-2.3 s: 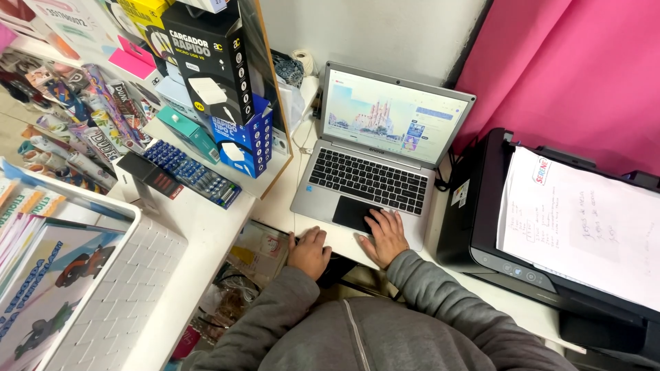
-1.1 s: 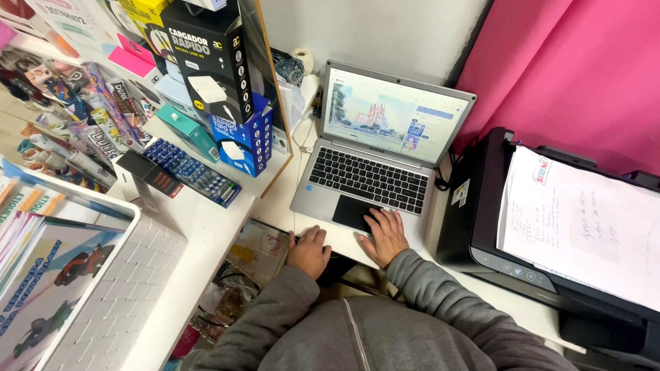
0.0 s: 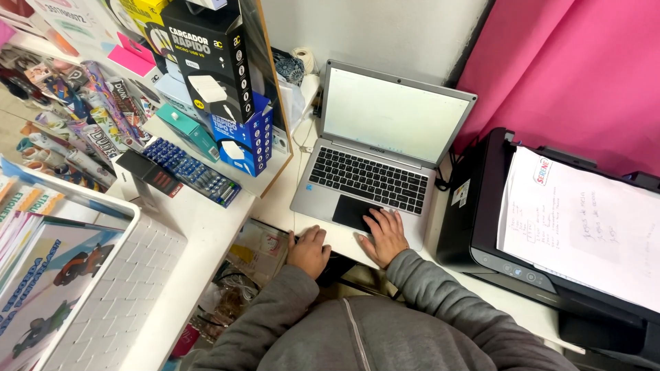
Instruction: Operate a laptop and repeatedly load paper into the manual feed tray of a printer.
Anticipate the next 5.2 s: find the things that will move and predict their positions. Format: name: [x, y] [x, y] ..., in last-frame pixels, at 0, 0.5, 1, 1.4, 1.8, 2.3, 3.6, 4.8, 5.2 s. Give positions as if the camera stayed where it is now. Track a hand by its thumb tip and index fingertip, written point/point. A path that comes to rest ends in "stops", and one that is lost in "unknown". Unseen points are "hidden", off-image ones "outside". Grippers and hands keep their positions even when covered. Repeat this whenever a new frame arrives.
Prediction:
left hand: [327, 246]/[322, 232] [327, 247]/[322, 231] [324, 267]/[319, 253] outside/[286, 368] outside outside outside outside outside
right hand: [359, 238]/[366, 216] [359, 238]/[365, 215] [355, 253]/[353, 234] [311, 337]/[303, 330] outside outside unknown

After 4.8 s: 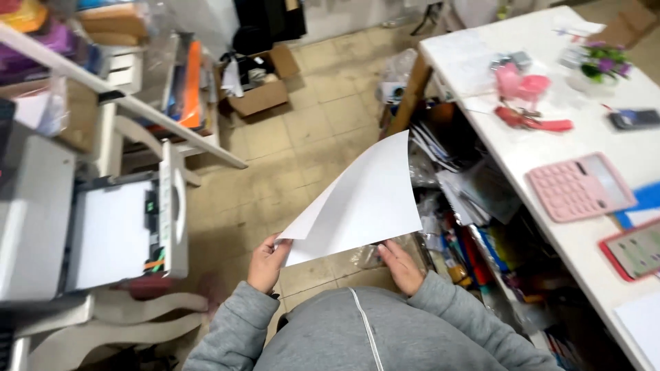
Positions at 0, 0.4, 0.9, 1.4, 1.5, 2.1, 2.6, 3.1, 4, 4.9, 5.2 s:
white sheet of paper: [359, 204] [206, 222] [138, 231] [120, 219] [120, 219] [104, 226] [97, 222] [75, 223] [70, 227] [108, 189] hidden
left hand: [289, 240]/[292, 235] [179, 284]/[187, 280] [151, 288]/[160, 286] [146, 268]/[154, 268] [144, 271]/[152, 270] [128, 273]/[135, 272] [123, 268]/[113, 284] [146, 243]/[125, 257] [148, 245]/[145, 246] [322, 242]/[327, 233] [428, 283]/[432, 275]
right hand: [380, 249]/[373, 237] [258, 231]/[256, 234] [180, 212]/[188, 219] [155, 196]/[166, 205] [154, 198]/[162, 208] [140, 190]/[147, 201] [145, 195]/[152, 209] [128, 213]/[120, 203] [142, 214]/[140, 204] [335, 258]/[345, 242] [450, 307]/[458, 290]

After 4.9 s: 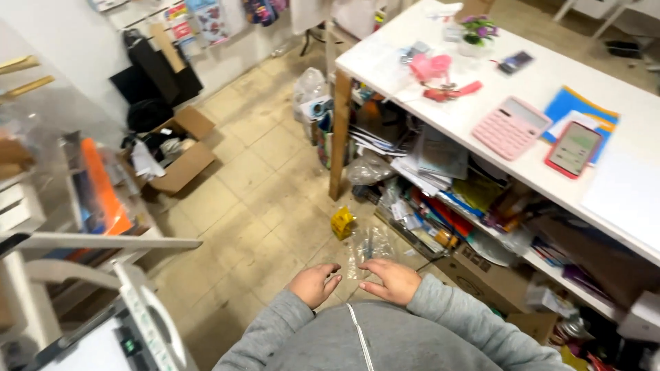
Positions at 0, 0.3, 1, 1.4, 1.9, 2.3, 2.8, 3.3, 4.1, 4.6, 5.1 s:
white sheet of paper: [631, 188] [631, 188] [631, 188] outside outside outside outside outside [594, 214] [381, 189] [205, 271]
left hand: [340, 278]/[339, 268] [446, 263]/[444, 255] [584, 214]/[582, 191] [602, 207]/[600, 188] [597, 204]/[597, 188] [601, 211]/[603, 195] [580, 209]/[583, 207] [572, 207]/[575, 218] [541, 216]/[521, 221] [351, 242]/[349, 245] [202, 355]/[205, 349]
right hand: [363, 287]/[362, 267] [476, 273]/[473, 255] [633, 236]/[657, 220] [637, 236]/[646, 225] [630, 225]/[636, 216] [621, 213]/[626, 205] [623, 210]/[625, 212] [623, 222]/[629, 220] [578, 250]/[553, 249] [416, 222]/[411, 234] [255, 264]/[254, 267]

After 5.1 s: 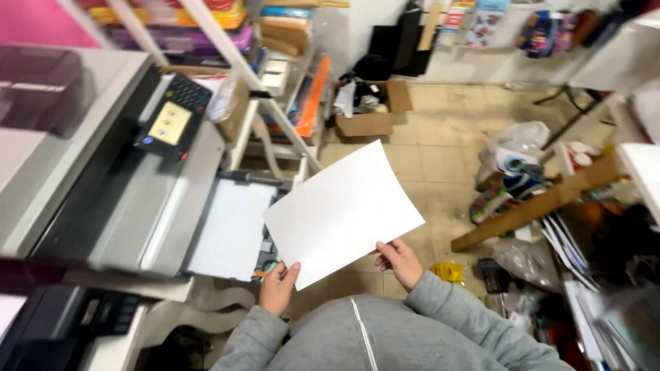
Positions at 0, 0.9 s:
white sheet of paper: [343, 214] [244, 227]
left hand: [297, 265]/[299, 263] [245, 281]/[252, 285]
right hand: [381, 245]/[376, 246] [275, 209]/[278, 215]

